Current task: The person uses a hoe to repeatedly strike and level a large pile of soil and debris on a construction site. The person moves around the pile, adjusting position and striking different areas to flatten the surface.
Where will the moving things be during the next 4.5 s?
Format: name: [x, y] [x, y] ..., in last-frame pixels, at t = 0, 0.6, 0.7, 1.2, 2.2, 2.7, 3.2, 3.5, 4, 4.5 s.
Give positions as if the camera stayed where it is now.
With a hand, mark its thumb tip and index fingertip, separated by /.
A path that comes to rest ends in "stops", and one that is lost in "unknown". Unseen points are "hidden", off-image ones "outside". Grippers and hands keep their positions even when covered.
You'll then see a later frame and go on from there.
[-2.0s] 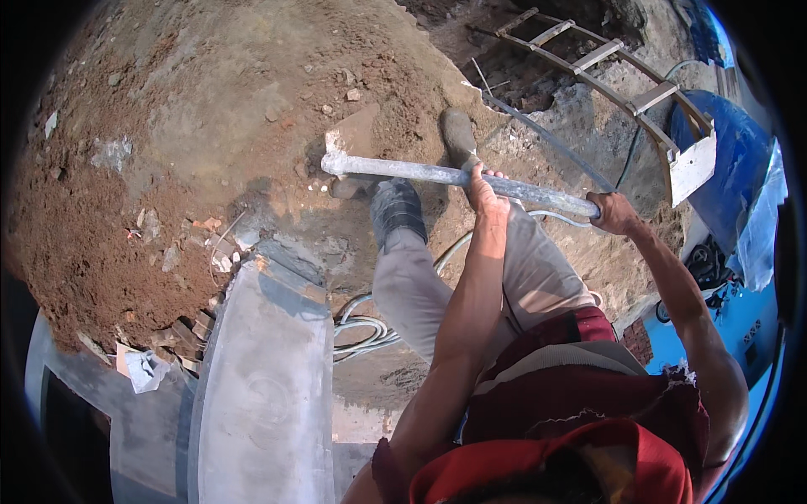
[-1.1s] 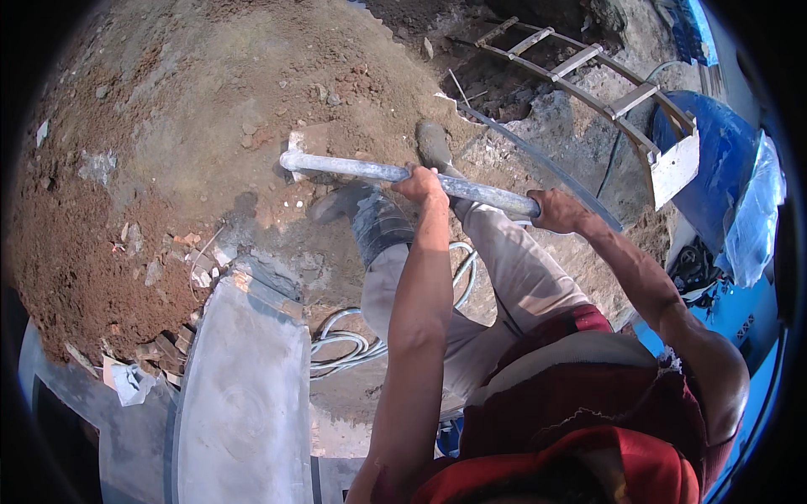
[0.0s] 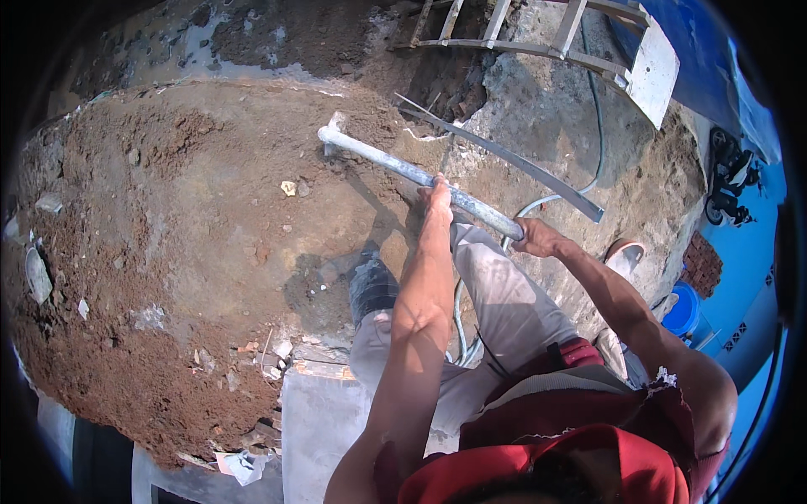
hoe with gray handle: [406, 170] [244, 285] [259, 261] [381, 170] [146, 336] [158, 340] [158, 332] [126, 381] [100, 461] outside
left hand: [437, 172]/[430, 178] [258, 266]/[266, 270] [273, 252]/[278, 255] [417, 158]/[420, 164] [344, 354]/[342, 350] [305, 374]/[310, 365] [237, 398]/[240, 389] [160, 376]/[172, 356] [99, 490]/[99, 483] outside
right hand: [512, 244]/[508, 228] [349, 321]/[352, 315] [342, 302]/[347, 300] [521, 240]/[513, 228] [157, 346]/[155, 338] [169, 342]/[165, 335] [175, 334]/[176, 328] [130, 383]/[127, 375] [115, 403]/[106, 394] outside

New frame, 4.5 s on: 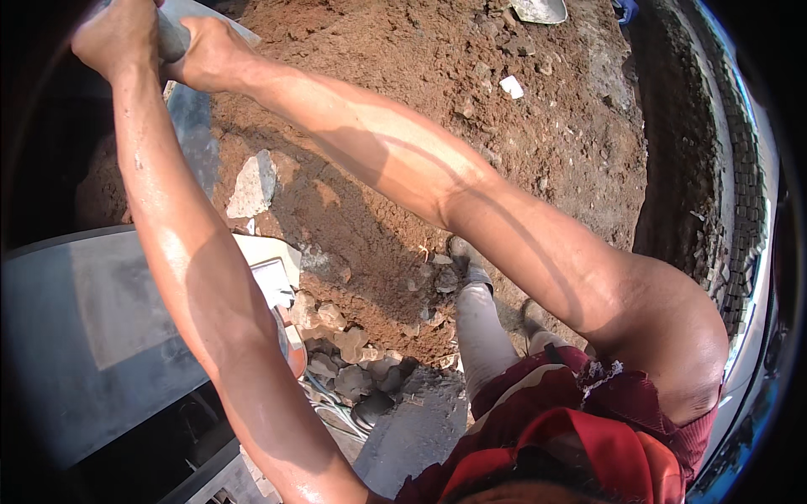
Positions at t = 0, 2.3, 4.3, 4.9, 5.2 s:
hoe with gray handle: [161, 31] hidden outside [481, 194] [582, 328]
right hand: [172, 79]/[182, 49] outside [203, 22]/[212, 7] [540, 291]/[544, 281] [605, 428]/[610, 424]

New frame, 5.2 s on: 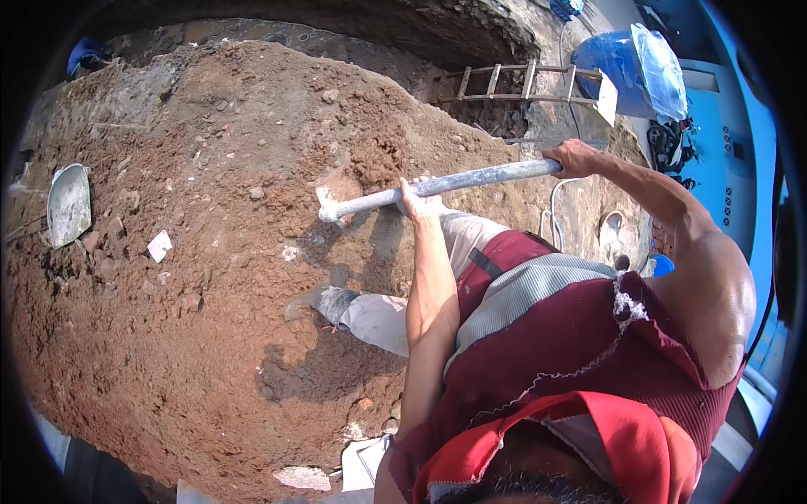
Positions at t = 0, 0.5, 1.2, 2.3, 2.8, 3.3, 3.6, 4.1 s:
hoe with gray handle: [422, 189] [230, 411] [244, 447] [407, 215] hidden outside [217, 372] [289, 293]
left hand: [396, 178]/[408, 182] [185, 424]/[203, 418] [264, 410]/[273, 412] [370, 215]/[382, 219] unknown
right hand: [555, 172]/[552, 162] [361, 280]/[346, 266] [313, 394]/[305, 387] [549, 156]/[544, 146] outside outside [276, 360]/[273, 344] [418, 230]/[408, 217]

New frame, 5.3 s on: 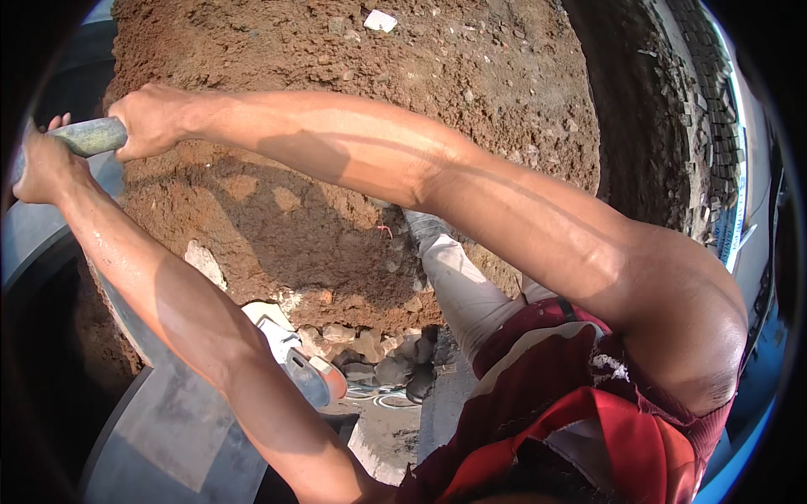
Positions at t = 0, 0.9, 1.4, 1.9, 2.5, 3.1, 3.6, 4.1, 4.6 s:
hoe with gray handle: [69, 140] [578, 248] [274, 78] [82, 148] [352, 149] [499, 183] [77, 148] [328, 179] [573, 242]
right hand: [149, 154]/[145, 133] [649, 331]/[655, 325] [521, 187]/[528, 171] [142, 170]/[142, 155] [463, 218]/[468, 208] [604, 301]/[610, 290] [199, 164]/[199, 152] [413, 227]/[424, 209] [649, 324]/[654, 317]

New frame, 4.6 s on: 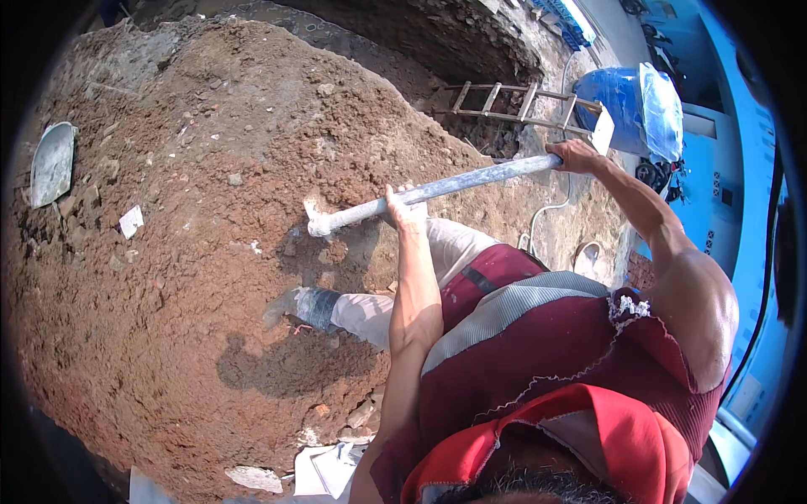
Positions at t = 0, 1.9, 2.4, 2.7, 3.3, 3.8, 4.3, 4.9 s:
hoe with gray handle: [410, 195] [292, 249] [400, 169] [210, 299] [209, 345] [243, 332] [385, 211] [242, 400]
left hand: [376, 191]/[389, 194] [268, 247]/[277, 248] [374, 153]/[384, 162] [171, 290]/[184, 296] [214, 330]/[222, 339] [256, 314]/[261, 318] [363, 200]/[375, 205] [223, 401]/[227, 400]
right hand: [550, 169]/[549, 157] [404, 242]/[402, 225] [533, 187]/[535, 175] [357, 264]/[351, 245] [275, 352]/[277, 331] [326, 328]/[329, 308] [522, 159]/[513, 145] [307, 348]/[300, 334]

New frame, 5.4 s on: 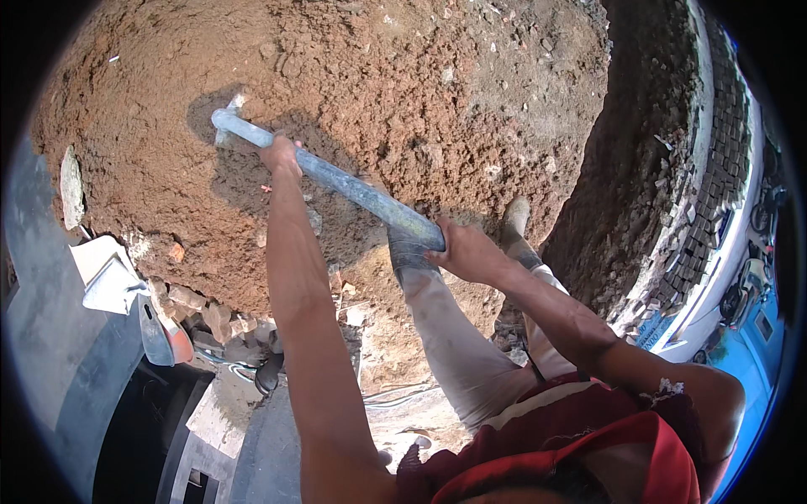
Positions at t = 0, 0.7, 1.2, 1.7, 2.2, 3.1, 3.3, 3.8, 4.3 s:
hoe with gray handle: [305, 163] [461, 217] [297, 92] [443, 158] [573, 261] [235, 203] [275, 193] [466, 227] [421, 194]
left hand: [281, 131]/[281, 138] [498, 213]/[496, 218] [275, 66]/[270, 76] [411, 135]/[403, 141] [594, 267]/[589, 271] [218, 176]/[221, 183] [253, 167]/[259, 178] [470, 212]/[469, 217] [481, 202]/[478, 206]
right hand: [431, 258]/[444, 237] [583, 322]/[588, 310] [378, 181]/[388, 166] [529, 262]/[530, 249] [629, 359]/[635, 353] [344, 261]/[351, 241] [390, 271]/[400, 255] [577, 293]/[580, 277] [558, 292]/[559, 280]

